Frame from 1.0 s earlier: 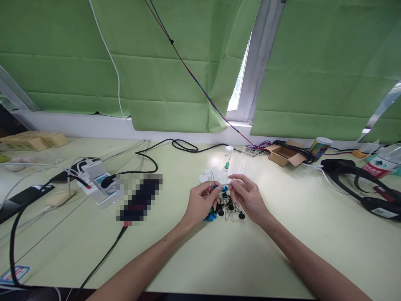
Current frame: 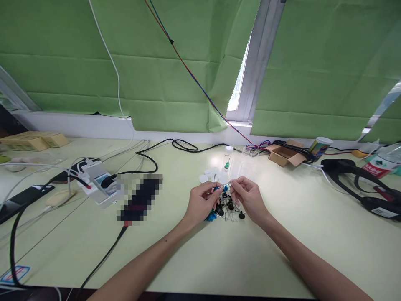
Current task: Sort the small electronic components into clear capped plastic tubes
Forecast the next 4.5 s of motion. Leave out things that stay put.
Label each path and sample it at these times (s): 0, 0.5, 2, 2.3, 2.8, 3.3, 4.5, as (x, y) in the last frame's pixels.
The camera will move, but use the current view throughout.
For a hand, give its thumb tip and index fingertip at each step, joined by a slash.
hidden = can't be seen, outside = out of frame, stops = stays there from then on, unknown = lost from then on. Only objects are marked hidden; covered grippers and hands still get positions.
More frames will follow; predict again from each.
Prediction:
right hand: (232, 181)/(234, 188) (231, 182)/(237, 194) (232, 180)/(237, 192) (232, 180)/(238, 193) (230, 183)/(229, 182) (230, 182)/(233, 189) (230, 184)/(240, 197)

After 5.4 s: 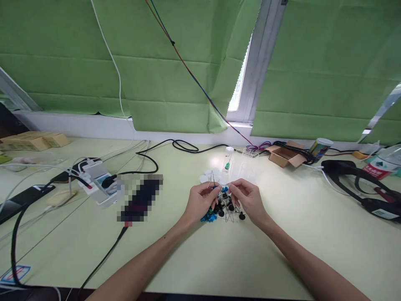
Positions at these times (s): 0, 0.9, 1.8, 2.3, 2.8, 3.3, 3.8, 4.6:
right hand: (230, 185)/(230, 190) (231, 182)/(239, 198) (229, 186)/(230, 194) (228, 187)/(227, 193) (228, 189)/(225, 188) (231, 186)/(230, 196) (232, 183)/(232, 193) (232, 182)/(232, 189)

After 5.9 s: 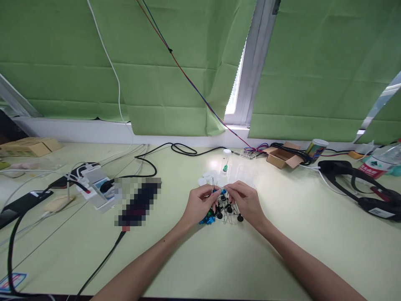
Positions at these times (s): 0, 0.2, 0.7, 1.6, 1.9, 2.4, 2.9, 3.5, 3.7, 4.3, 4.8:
right hand: (228, 188)/(223, 192) (227, 188)/(223, 192) (225, 187)/(225, 193) (226, 190)/(224, 192) (227, 188)/(227, 194) (228, 186)/(231, 196) (229, 184)/(233, 199) stops

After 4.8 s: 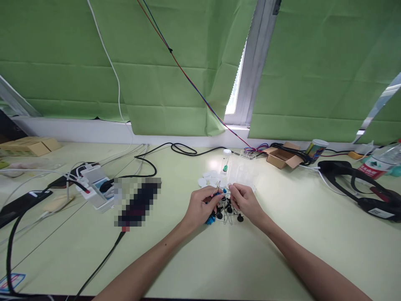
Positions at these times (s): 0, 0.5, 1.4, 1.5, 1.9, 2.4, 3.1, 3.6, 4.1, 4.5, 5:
left hand: (223, 195)/(225, 199) (222, 195)/(223, 194) (215, 183)/(214, 186) (214, 183)/(212, 183) (213, 183)/(209, 182) (214, 184)/(216, 187) stops
right hand: (228, 184)/(236, 200) (229, 185)/(236, 201) (225, 192)/(230, 200) (226, 193)/(229, 200) (228, 193)/(226, 197) (226, 196)/(222, 198) (226, 194)/(223, 199) (226, 192)/(222, 195) (224, 190)/(224, 192) (222, 191)/(222, 195) (221, 196)/(220, 192)

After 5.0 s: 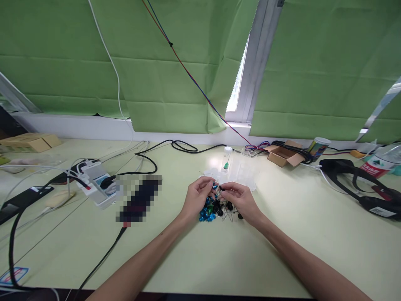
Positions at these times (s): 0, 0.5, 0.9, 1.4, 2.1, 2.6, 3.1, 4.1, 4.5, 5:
left hand: (216, 181)/(216, 183) (217, 182)/(217, 183) (217, 183)/(216, 183) (218, 184)/(217, 184) (220, 186)/(219, 185) (222, 188)/(220, 186) stops

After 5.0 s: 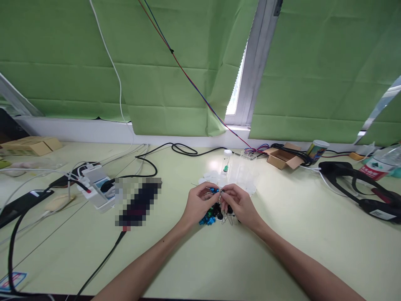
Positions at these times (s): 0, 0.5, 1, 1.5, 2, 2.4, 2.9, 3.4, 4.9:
right hand: (223, 193)/(222, 193) (224, 191)/(224, 201) (222, 196)/(222, 192) (225, 192)/(223, 198) (224, 190)/(223, 198) (223, 192)/(222, 198) (224, 190)/(225, 203) (223, 193)/(223, 201) (224, 191)/(222, 198)

